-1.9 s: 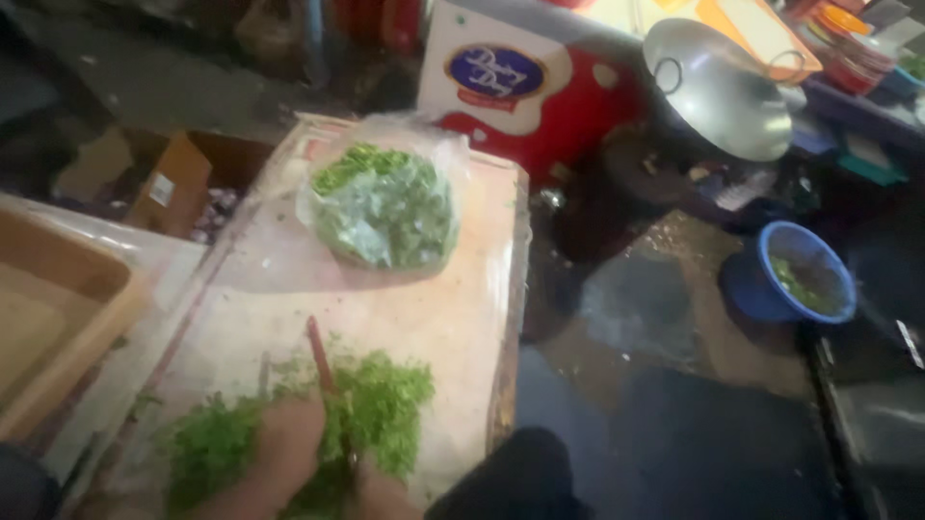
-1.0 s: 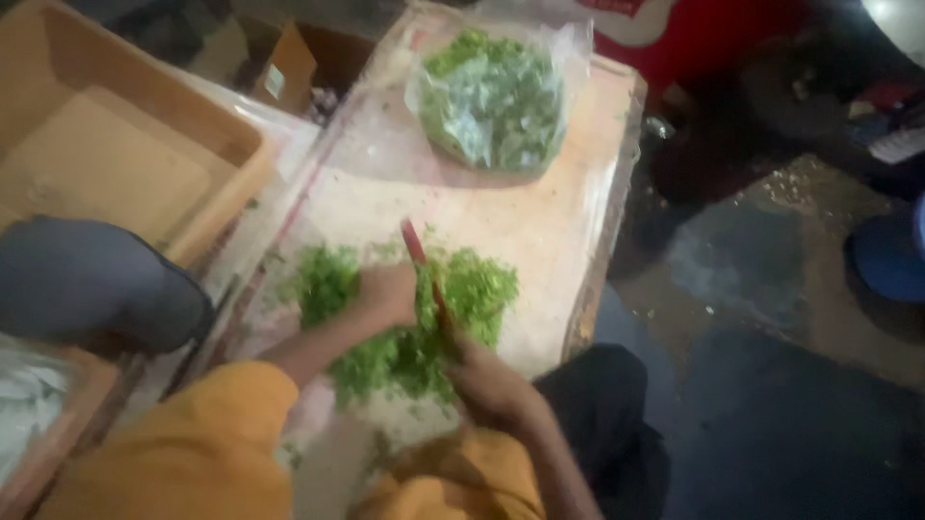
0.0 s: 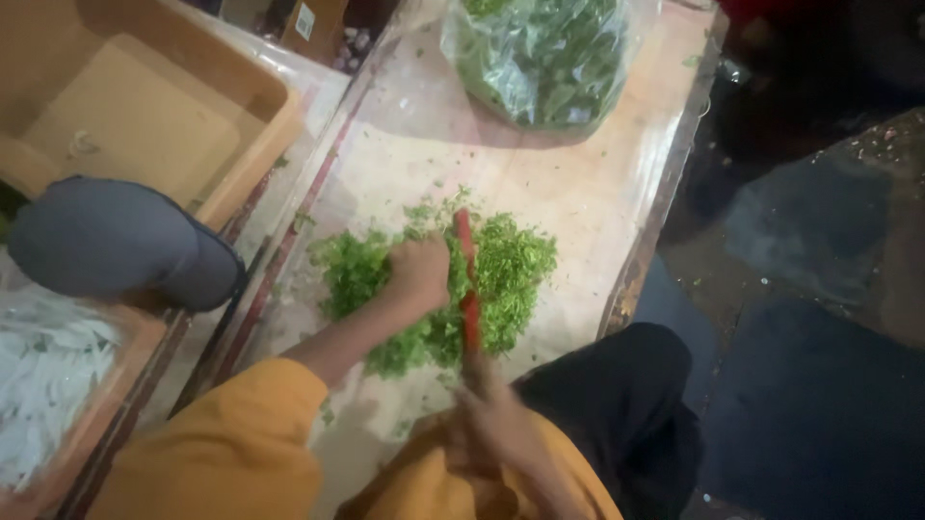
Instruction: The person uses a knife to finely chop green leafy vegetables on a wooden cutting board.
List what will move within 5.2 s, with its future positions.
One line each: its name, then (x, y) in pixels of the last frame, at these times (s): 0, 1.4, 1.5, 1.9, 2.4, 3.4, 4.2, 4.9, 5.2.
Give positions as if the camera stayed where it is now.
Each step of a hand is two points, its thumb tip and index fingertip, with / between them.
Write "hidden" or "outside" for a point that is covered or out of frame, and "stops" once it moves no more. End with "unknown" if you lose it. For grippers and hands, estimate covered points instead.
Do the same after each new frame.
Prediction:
red-bladed knife: (470, 300) (482, 277) (482, 278) (480, 270) (483, 295) (465, 251) (474, 272) (463, 243) (473, 263)
bunch of green leafy herbs: (397, 286) (406, 267) (407, 264) (414, 265) (408, 271) (412, 255) stops
left hand: (443, 302)/(425, 261) (434, 297)/(449, 226) (426, 284)/(451, 227) (423, 290)/(445, 241) (422, 294)/(422, 280) (427, 290)/(419, 273) (419, 294)/(426, 274) (428, 307)/(424, 279) (431, 304)/(428, 276)
right hand: (457, 381)/(466, 353) (469, 352)/(472, 345) (469, 351)/(472, 343) (469, 346)/(474, 341) (489, 378)/(504, 363) (446, 335)/(466, 316) (473, 354)/(480, 351) (471, 347)/(476, 310) (462, 350)/(472, 325)

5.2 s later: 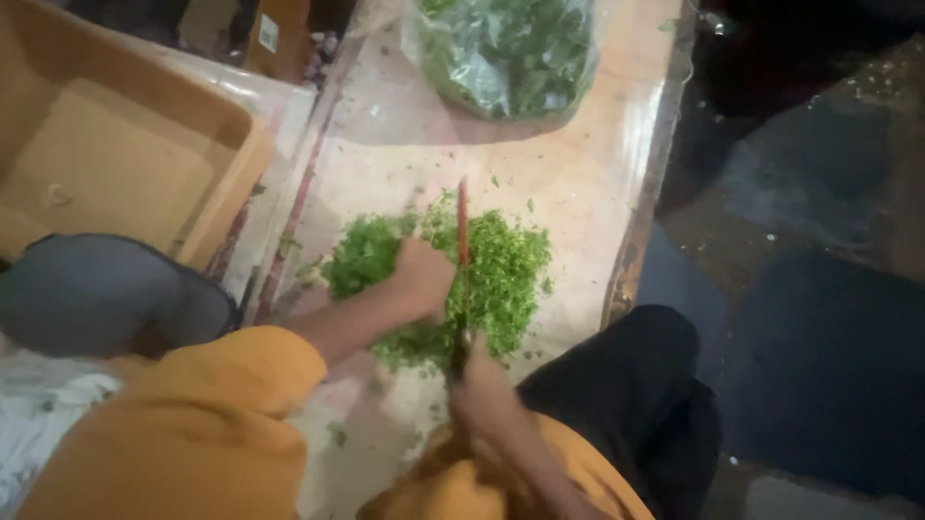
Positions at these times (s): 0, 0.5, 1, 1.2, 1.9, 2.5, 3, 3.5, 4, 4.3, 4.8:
red-bladed knife: (464, 272) (470, 267) (477, 235) (478, 233) (517, 246) (538, 254) (546, 261) (545, 265) (506, 254) (482, 253) (472, 245)
bunch of green leafy herbs: (397, 274) (408, 284) (409, 270) (407, 273) (417, 278) (401, 278) (421, 270) (436, 271) (425, 280) (414, 275) (414, 276)
left hand: (425, 319)/(420, 290) (443, 315)/(427, 295) (453, 312)/(431, 281) (449, 312)/(426, 278) (460, 311)/(443, 275) (441, 300)/(426, 269) (452, 288)/(440, 231) (451, 314)/(415, 274) (429, 293)/(431, 287) (430, 283)/(432, 270) (436, 304)/(429, 289)
right hand: (461, 362)/(470, 335) (465, 353)/(476, 325) (480, 313)/(487, 291) (481, 308)/(494, 283) (509, 317)/(511, 304) (515, 327)/(518, 324) (513, 327)/(513, 328) (519, 330)/(518, 323) (506, 333)/(518, 314) (466, 355)/(490, 311) (483, 351)/(496, 313)

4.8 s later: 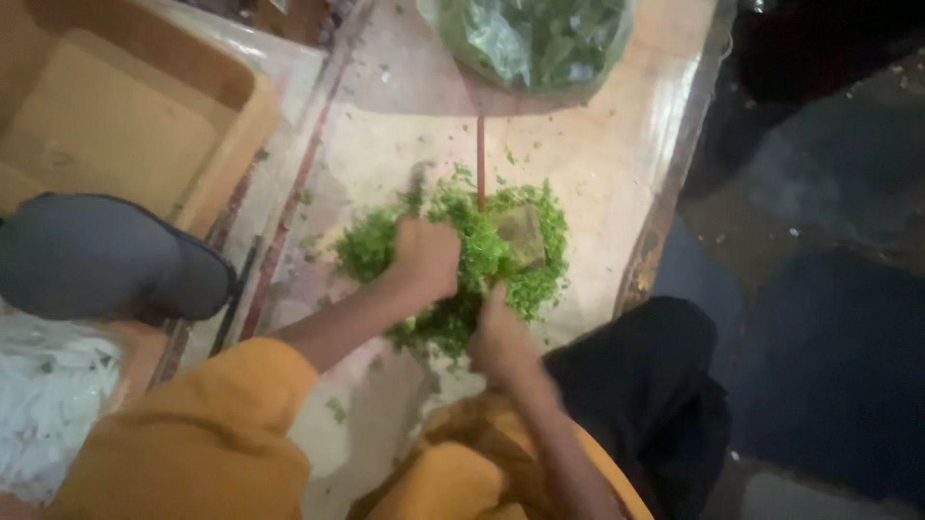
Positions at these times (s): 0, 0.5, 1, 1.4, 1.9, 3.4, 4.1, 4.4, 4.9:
red-bladed knife: (483, 224) (489, 241) (496, 276) (491, 243) (497, 239) (499, 232) (494, 240) (503, 240) (497, 252)
bunch of green leafy herbs: (422, 253) (425, 247) (432, 248) (438, 264) (428, 267) (438, 262) (433, 258) (441, 254) (428, 252)
left hand: (443, 282)/(437, 267) (445, 279)/(429, 263) (449, 272)/(433, 256) (459, 291)/(437, 264) (432, 284)/(453, 206) (436, 259)/(445, 241) (443, 275)/(452, 251) (443, 280)/(452, 244) (447, 270)/(443, 248)
right hand: (489, 332)/(504, 295) (490, 337)/(496, 306) (488, 349)/(505, 307) (489, 321)/(502, 309) (493, 327)/(504, 318) (505, 316)/(516, 297) (493, 341)/(506, 309) (484, 341)/(496, 316) (488, 353)/(504, 323)

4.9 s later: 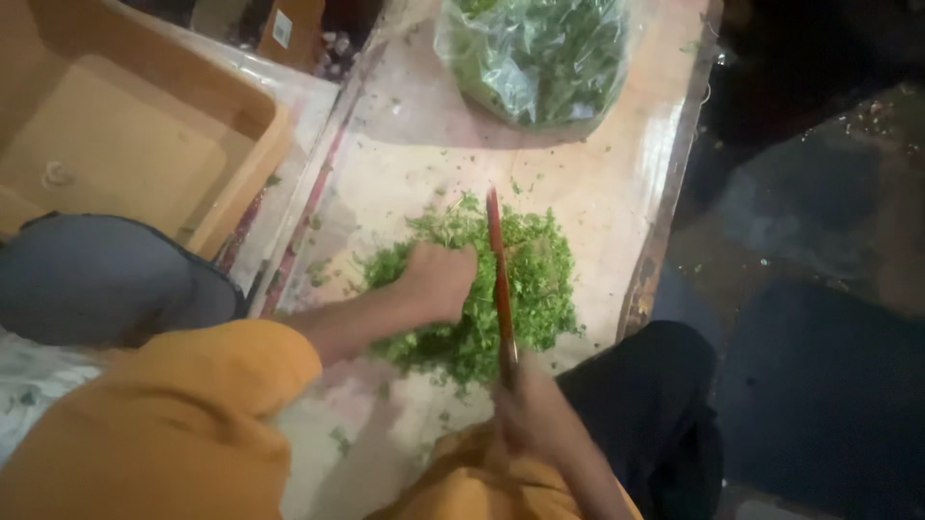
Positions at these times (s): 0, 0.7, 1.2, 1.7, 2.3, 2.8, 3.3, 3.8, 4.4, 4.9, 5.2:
red-bladed knife: (502, 289) (494, 269) (497, 267) (499, 276) (495, 273) (507, 275) (502, 273) (501, 286) (490, 258) (506, 290) (502, 299)
left hand: (455, 306)/(450, 285) (455, 303)/(454, 273) (461, 308)/(456, 271) (457, 311)/(461, 282) (462, 333)/(467, 243) (447, 314)/(452, 268) (445, 298)/(454, 281) (449, 299)/(453, 283) (450, 320)/(452, 298) (452, 308)/(451, 290) (450, 304)/(455, 286)
right hand: (496, 388)/(509, 358) (482, 361)/(489, 333) (487, 358)/(499, 347) (495, 362)/(500, 357) (491, 363)/(493, 352) (502, 357)/(502, 351) (501, 360)/(511, 349) (503, 369)/(518, 358) (494, 360)/(508, 326) (507, 371)/(519, 355) (491, 389)/(507, 372)

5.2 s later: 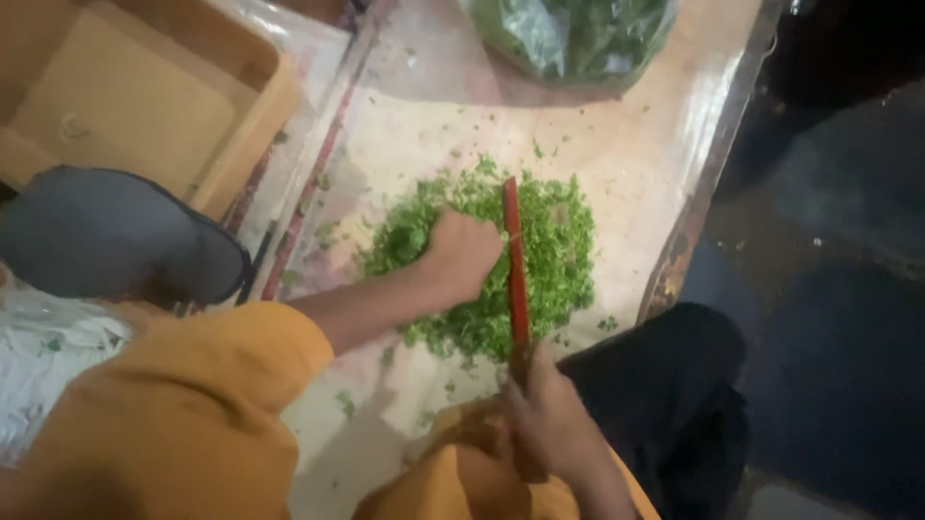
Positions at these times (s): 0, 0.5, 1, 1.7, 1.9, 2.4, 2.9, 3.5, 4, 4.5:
red-bladed knife: (517, 282) (503, 267) (502, 260) (493, 243) (490, 250) (526, 232) (557, 229) (517, 235) (515, 235) hidden
bunch of green leafy herbs: (445, 257) (441, 258) (446, 275) (444, 258) (443, 260) (443, 265) (441, 276) (448, 273) (457, 270) (456, 259)
left hand: (462, 282)/(468, 264) (460, 284)/(463, 267) (456, 281)/(456, 274) (470, 278)/(467, 250) (466, 277)/(463, 249) (471, 278)/(460, 249) (475, 287)/(456, 231) (456, 277)/(466, 234) (459, 292)/(423, 251) (465, 276)/(440, 235)
right hand: (500, 378)/(519, 360) (483, 362)/(495, 337) (487, 337)/(491, 335) (481, 323)/(506, 308) (481, 330)/(500, 318) (514, 309)/(530, 301) (535, 304)/(549, 303) (512, 321)/(527, 316) (510, 323)/(526, 319) (474, 370)/(497, 336)

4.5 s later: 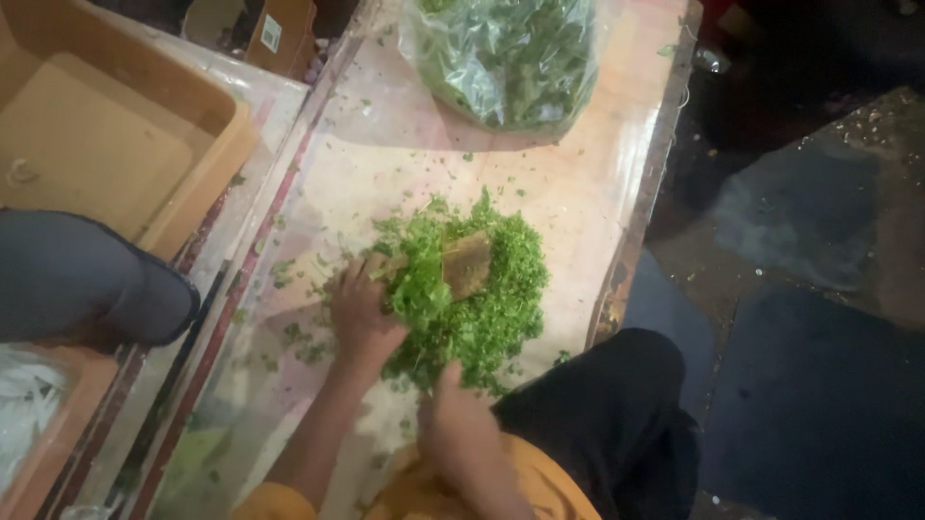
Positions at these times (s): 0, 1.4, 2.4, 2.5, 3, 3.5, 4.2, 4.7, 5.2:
red-bladed knife: hidden (475, 286) (450, 289) (443, 254) (457, 314) (450, 270) (446, 320) (415, 277) (408, 277)
bunch of green leafy herbs: (416, 289) (421, 290) (415, 295) (411, 286) (413, 296) (417, 280) (401, 285) (390, 283) (375, 282)
left hand: (425, 305)/(400, 267) (380, 301)/(382, 264) (394, 292)/(399, 290) (394, 293)/(398, 293) (400, 309)/(395, 298) (414, 311)/(404, 292) (392, 326)/(351, 284) (382, 320)/(358, 292) (378, 311)/(351, 296)
right hand: (436, 397)/(458, 363) (475, 371)/(481, 375) (435, 383)/(457, 359) (432, 357)/(458, 326) (443, 391)/(460, 357) (430, 377)/(456, 344) (428, 420)/(449, 395) (422, 370)/(442, 345) (425, 379)/(444, 360)

